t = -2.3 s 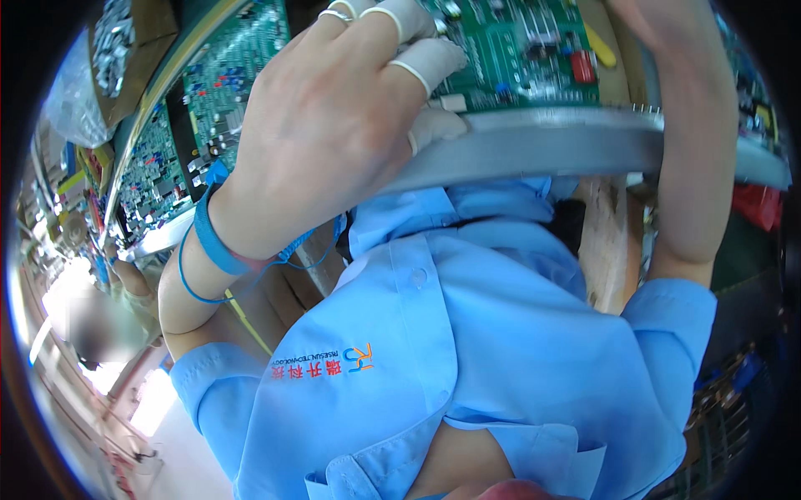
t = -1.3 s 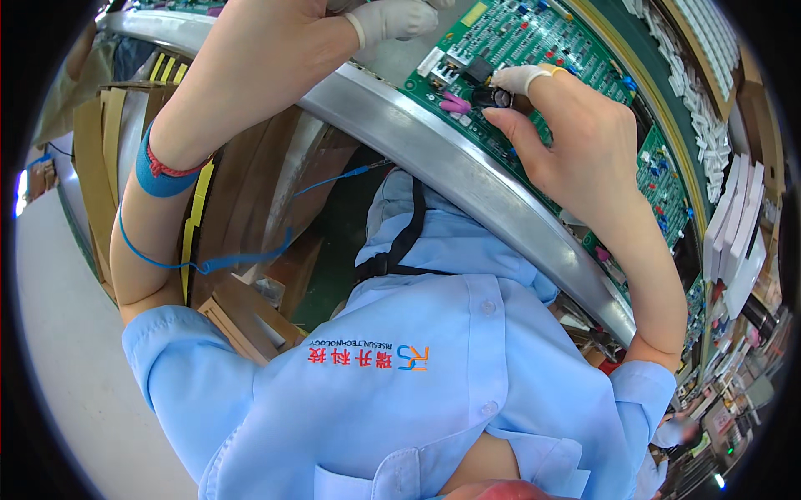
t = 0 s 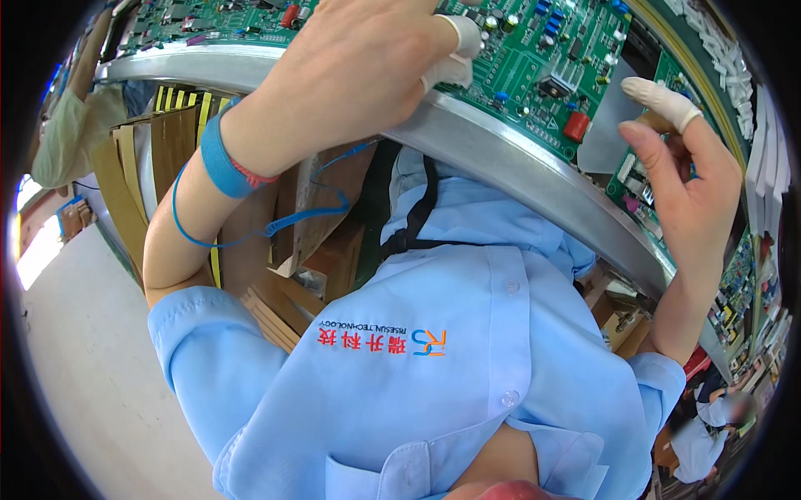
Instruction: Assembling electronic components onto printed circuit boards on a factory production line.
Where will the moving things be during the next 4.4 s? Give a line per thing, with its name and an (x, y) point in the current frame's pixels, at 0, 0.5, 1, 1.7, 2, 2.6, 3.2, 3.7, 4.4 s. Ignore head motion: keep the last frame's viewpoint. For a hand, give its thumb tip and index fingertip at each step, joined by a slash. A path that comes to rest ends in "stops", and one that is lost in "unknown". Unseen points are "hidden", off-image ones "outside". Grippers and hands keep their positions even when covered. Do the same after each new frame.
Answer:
yellow transformer: hidden hidden hidden hidden hidden (258, 27) (636, 75) (601, 59) (613, 85)
small metal heat sink with transistor: hidden hidden hidden hidden hidden (646, 341) (675, 223) (652, 201) (653, 202)
left hand: (447, 62)/(458, 53) (429, 67)/(432, 52) (230, 168)/(237, 153) (115, 130)/(123, 113) unknown
right hand: (627, 127)/(627, 83) (647, 140)/(646, 100) (689, 150)/(683, 118) (754, 343)/(760, 338) (663, 356)/(660, 360) (647, 345)/(651, 336) (674, 241)/(694, 212) (659, 226)/(669, 202) (665, 225)/(671, 203)

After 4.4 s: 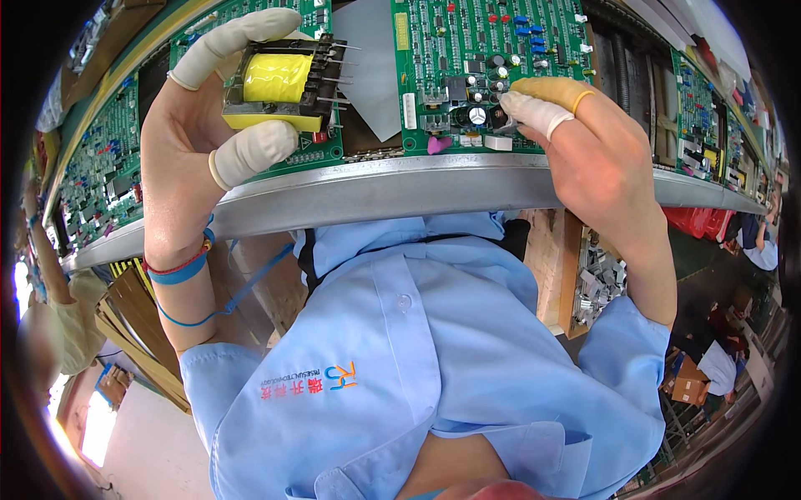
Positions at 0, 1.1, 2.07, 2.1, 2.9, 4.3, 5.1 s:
yellow transformer: (285, 82) (331, 82) (569, 79) (573, 81) (566, 101) (560, 107) (560, 107)
left hand: (287, 143)/(263, 19) (330, 154)/(292, 15) (556, 123)/outside (555, 120)/outside (536, 122)/(608, 28) (136, 344)/(123, 340) (209, 393)/(209, 392)
right hand: (540, 132)/(521, 104) (528, 146)/(522, 125) (646, 255)/(654, 256) (636, 257)/(645, 260) (591, 245)/(601, 247) (624, 85)/(623, 66) outside

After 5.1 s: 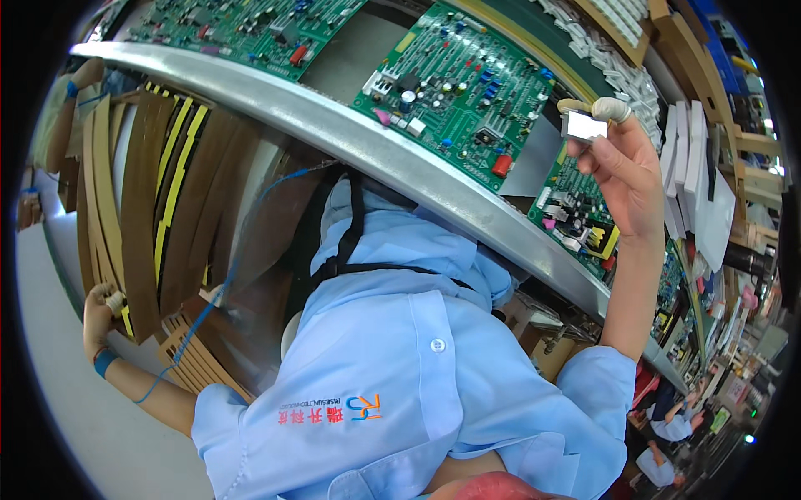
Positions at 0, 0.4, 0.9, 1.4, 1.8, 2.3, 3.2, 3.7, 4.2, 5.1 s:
yellow transformer: hidden (114, 299) (100, 294) (104, 303) (75, 280) (289, 98) (473, 140) (472, 137) (491, 149) (518, 169)
small metal heat sink with transistor: (584, 127) (466, 103) (450, 111) (440, 119) (442, 123) hidden hidden hidden hidden hidden
green circuit board: (457, 94) (457, 94) (457, 94) (457, 94) (457, 94) (457, 94) (457, 94) (457, 94) (457, 94) (531, 150)
left hand: (118, 289)/(117, 288) (101, 281)/(96, 280) (100, 288)/(91, 280) (101, 306)/(103, 290) (67, 296)/(66, 257) (263, 90)/(293, 45) (452, 136)/(546, 74) (470, 129)/(554, 89) (472, 126)/(520, 95) outside
right hand: (601, 137)/(589, 104) (477, 114)/(464, 83) (464, 115)/(454, 87) (455, 133)/(447, 108) (461, 138)/(451, 113) (453, 143)/(439, 116) (598, 193)/(609, 153) (591, 214)/(597, 191) (589, 179)/(592, 139) (464, 76)/(450, 74)

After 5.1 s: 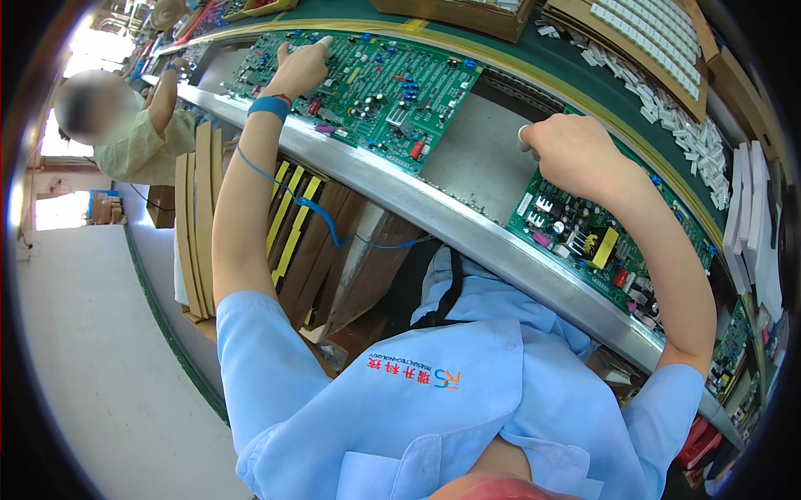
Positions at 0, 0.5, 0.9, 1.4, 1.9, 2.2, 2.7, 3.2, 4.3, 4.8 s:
yellow transformer: (681, 307) (681, 307) (681, 307) (711, 310) (711, 306) (711, 306) (711, 306) hidden hidden hidden
yellow transformer: (598, 245) (617, 267) (615, 267) (679, 306) (690, 309) (690, 309) (690, 309) hidden hidden hidden
black cylindrical capacitor: (559, 227) (584, 252) hidden hidden hidden hidden hidden hidden hidden hidden
green circuit board: (607, 237) (629, 226) (620, 227) (658, 248) (673, 253) (673, 253) (673, 253) hidden hidden hidden
green circuit board: (400, 100) (408, 103) (479, 137) (500, 149) stops
green circuit board: (288, 75) (315, 79) (381, 98) (404, 88) stops
green circuit board: (728, 344) (728, 344) (728, 344) (714, 302) (713, 285) (713, 285) (713, 285) hidden hidden hidden
white plastic connector: hidden hidden hidden hidden hidden (495, 22) (449, 58) (431, 141) (430, 159) (430, 157)
white plastic connector: hidden hidden hidden hidden hidden hidden hidden hidden (553, 65) (498, 85)
left hand: (312, 62)/(326, 38) (322, 67)/(335, 45) (376, 83)/(403, 59) (559, 72)/(566, 67) (567, 77)/(568, 65) (491, 21)/(496, 25) (447, 67)/(456, 56) (424, 146)/(416, 144) (422, 153)/(405, 150) (420, 150)/(410, 148)
right hand: (551, 156)/(539, 152) (579, 178)/(562, 169) (595, 193)/(581, 183) (635, 226)/(623, 215) (625, 145)/(627, 138) (595, 86)/(596, 78) (577, 73)/(576, 61) (568, 75)/(571, 64) (555, 74)/(562, 70) (509, 90)/(512, 82)

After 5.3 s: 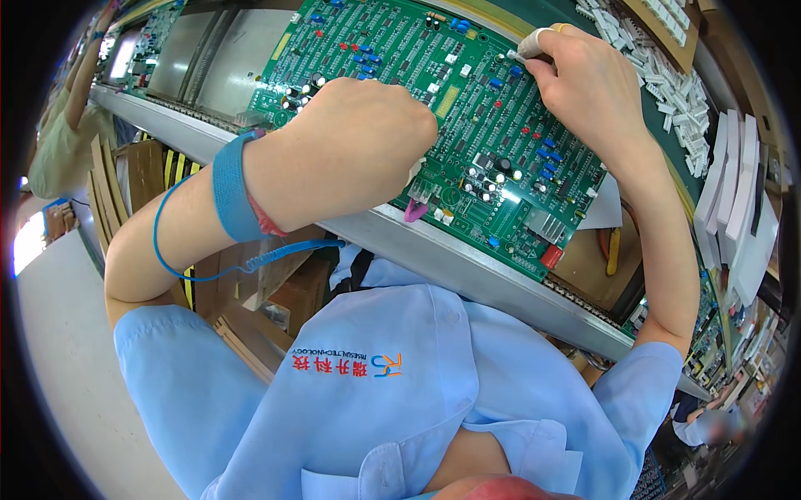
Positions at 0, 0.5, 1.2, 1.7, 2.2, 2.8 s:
white plastic connector: (417, 167) (423, 101) (405, 159) (405, 157) hidden hidden
white plastic connector: (516, 55) (527, 63) (533, 61) stops
left hand: (404, 159)/(388, 147) (406, 115)/(399, 94) (396, 163)/(377, 161) (401, 161)/(374, 162) (401, 162)/(375, 159) (393, 161)/(371, 157)
right hand: (532, 59)/(531, 50) (538, 64)/(536, 57) (618, 48)/(627, 45) (623, 56)/(623, 51) (608, 47)/(604, 37) (610, 50)/(608, 43)

